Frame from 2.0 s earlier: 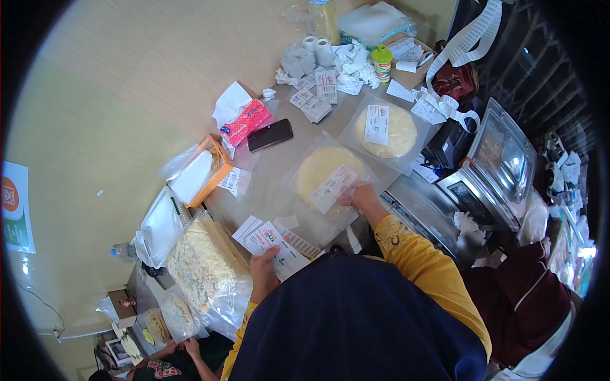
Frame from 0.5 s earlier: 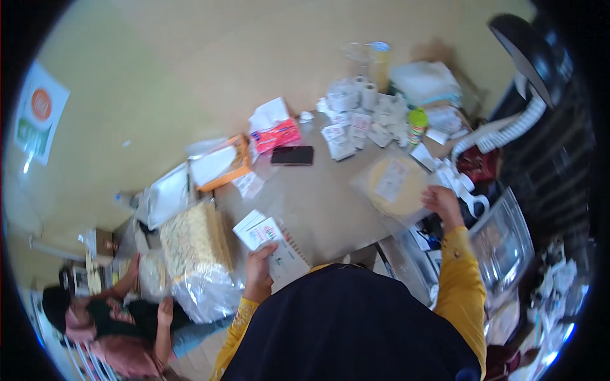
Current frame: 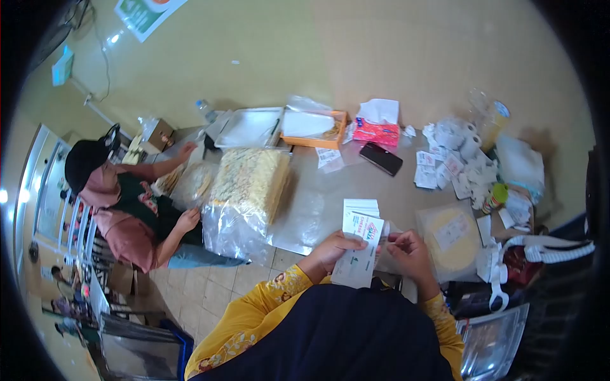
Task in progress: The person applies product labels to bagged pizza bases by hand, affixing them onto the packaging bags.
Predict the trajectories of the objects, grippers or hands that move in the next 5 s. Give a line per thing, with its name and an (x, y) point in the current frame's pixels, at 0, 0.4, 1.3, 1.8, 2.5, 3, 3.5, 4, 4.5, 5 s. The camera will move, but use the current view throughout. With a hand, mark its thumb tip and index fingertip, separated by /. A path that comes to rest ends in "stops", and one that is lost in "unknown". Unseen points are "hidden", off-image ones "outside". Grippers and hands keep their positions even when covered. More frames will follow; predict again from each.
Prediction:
stack of white labels with red logo: (358, 244) (332, 255) (241, 256) (215, 247) (249, 270) (285, 265) (343, 220) (335, 213) (332, 216) (328, 220)
narrow strip of small stickers: (384, 238) (356, 246) (277, 252) (241, 252) (272, 270) (302, 286) (373, 241) (366, 228) (364, 229) (359, 232)
left hand: (363, 244)/(373, 235) (339, 257)/(348, 248) (238, 260)/(255, 252) (214, 246)/(230, 236) (241, 279)/(264, 273) (274, 278)/(301, 276) (345, 234)/(356, 230) (339, 218)/(348, 217) (337, 219)/(346, 219) (332, 221)/(341, 222)
right hand: (393, 246)/(399, 244) (361, 248)/(366, 245) (264, 254)/(267, 252) (250, 259)/(257, 258) (246, 253)/(252, 238) (286, 244)/(292, 234) (445, 197)/(446, 199) (468, 193)/(467, 190) (468, 191)/(467, 191) (462, 190)/(462, 189)

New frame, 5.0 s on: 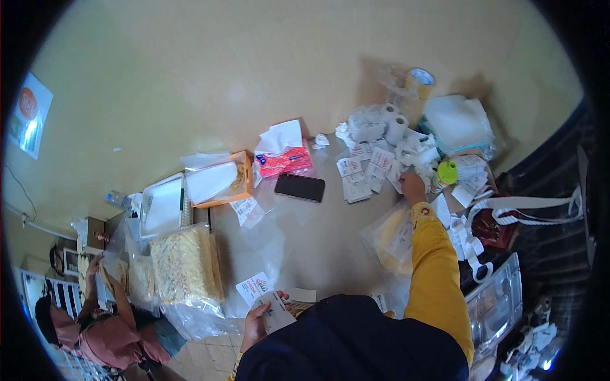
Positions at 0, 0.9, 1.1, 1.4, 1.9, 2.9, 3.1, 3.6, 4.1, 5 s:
stack of white labels with red logo: (265, 302) (244, 295) (240, 303) (231, 311) (244, 334) (286, 300) (334, 248) (346, 165) stops
narrow strip of small stickers: (301, 299) (276, 312) (259, 324) (243, 344) hidden hidden hidden hidden hidden hidden
left hand: (269, 303)/(280, 295) (243, 305)/(253, 296) (230, 315)/(239, 307) (223, 335)/(228, 326) (236, 351)/(240, 347) (241, 325)/(248, 313) (245, 315)/(250, 304) (264, 294)/(266, 285) (289, 282)/(288, 276) (279, 277)/(281, 272)
right hand: (401, 181)/(402, 179) (333, 271)/(330, 267) (291, 329)/(287, 327) (263, 317)/(264, 307) (224, 360)/(219, 347) (279, 308)/(276, 300) (327, 251)/(327, 244) (362, 179)/(377, 167) (490, 191)/(490, 191) (486, 177)/(486, 180)

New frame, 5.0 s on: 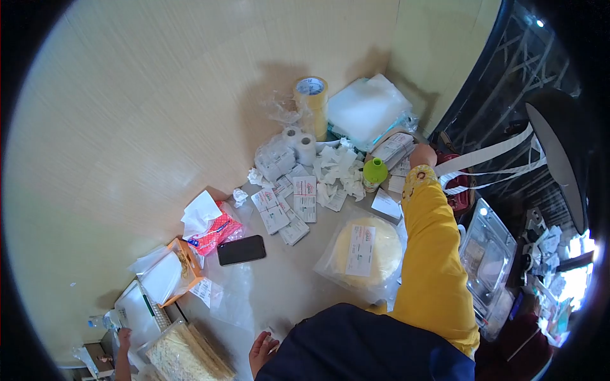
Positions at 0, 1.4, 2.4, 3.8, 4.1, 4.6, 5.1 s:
left hand: (264, 341)/(264, 335) (270, 344)/(272, 336) outside outside outside outside outside
right hand: (418, 151)/(419, 153) (422, 153)/(423, 157) outside outside outside outside outside

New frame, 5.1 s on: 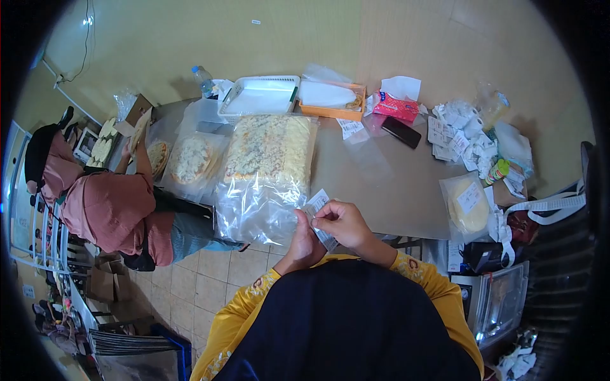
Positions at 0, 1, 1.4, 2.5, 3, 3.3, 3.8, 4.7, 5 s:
stack of white labels with black print: (321, 218) (299, 236) (319, 239) (251, 264) (206, 278) (204, 279) (215, 284) stops
left hand: (294, 210)/(334, 203) (301, 233)/(311, 222) (322, 238)/(327, 224) (253, 268)/(253, 255) (211, 282)/(215, 272) (210, 285)/(214, 274) (214, 286)/(221, 272) (209, 282)/(223, 270) (204, 277)/(223, 270)
right hand: (315, 221)/(318, 218) (313, 239)/(313, 228) (332, 236)/(332, 230) (268, 261)/(263, 246) (212, 272)/(205, 260) (211, 277)/(203, 261) (222, 272)/(223, 268) (234, 266)/(233, 264) (227, 263)/(225, 261)

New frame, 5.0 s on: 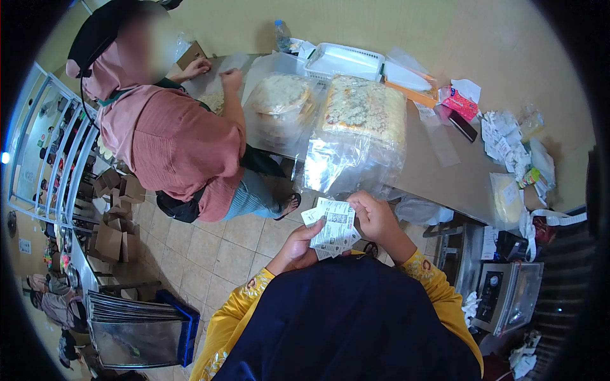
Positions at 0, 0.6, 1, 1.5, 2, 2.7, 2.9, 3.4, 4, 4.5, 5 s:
narrow strip of small stickers: hidden hidden hidden (325, 212) (320, 192) hidden hidden hidden hidden hidden hidden
stack of white labels with black print: (331, 228) (306, 219) (295, 223) (300, 226) (308, 213) (321, 197) (321, 199) (321, 195) (327, 186) (328, 177) (329, 175)
single white label with black print: hidden (344, 220) (358, 233) (345, 206) (349, 213) (361, 208) (351, 207) (352, 203) (356, 203) (353, 221) (355, 188)
left hand: (322, 220)/(340, 215) (301, 216)/(310, 210) (296, 229)/(299, 219) (297, 227)/(303, 217) (303, 209)/(317, 196) (316, 190)/(327, 185) (316, 194)/(329, 189) (317, 190)/(329, 185) (322, 181)/(335, 178) (322, 174)/(331, 169) (324, 171)/(334, 167)
right hand: (356, 204)/(351, 202) (353, 216)/(352, 214) (356, 218)/(353, 218) (344, 194)/(338, 194) (346, 189)/(343, 189) (360, 188)/(351, 186) (352, 183)/(348, 184) (351, 181)/(349, 190) (356, 182)/(349, 185) (353, 202)/(359, 214) (360, 193)/(360, 185)

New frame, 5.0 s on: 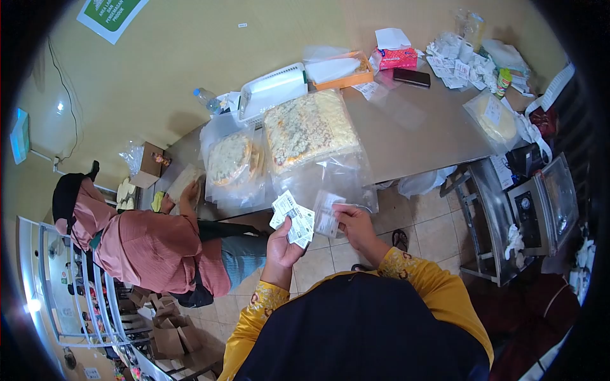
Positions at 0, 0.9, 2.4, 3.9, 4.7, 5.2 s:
stack of white labels with black print: (294, 219) (287, 208) (286, 240) (408, 158) (332, 238) (287, 266)
single white label with black print: (328, 213) (309, 128) (439, 111) stops
bagged square pizza with cheese topping: (311, 130) (311, 130) (310, 130) (439, 122) stops
left hand: (286, 220)/(295, 209) (280, 208)/(290, 197) (280, 239)/(287, 229) (403, 154)/(408, 152) (317, 236)/(333, 218) (273, 268)/(282, 251)
right hand: (335, 215)/(332, 207) (304, 139)/(313, 126) (357, 152)/(363, 160) (493, 134)/(494, 135) (347, 233)/(351, 222) (317, 255)/(317, 248)

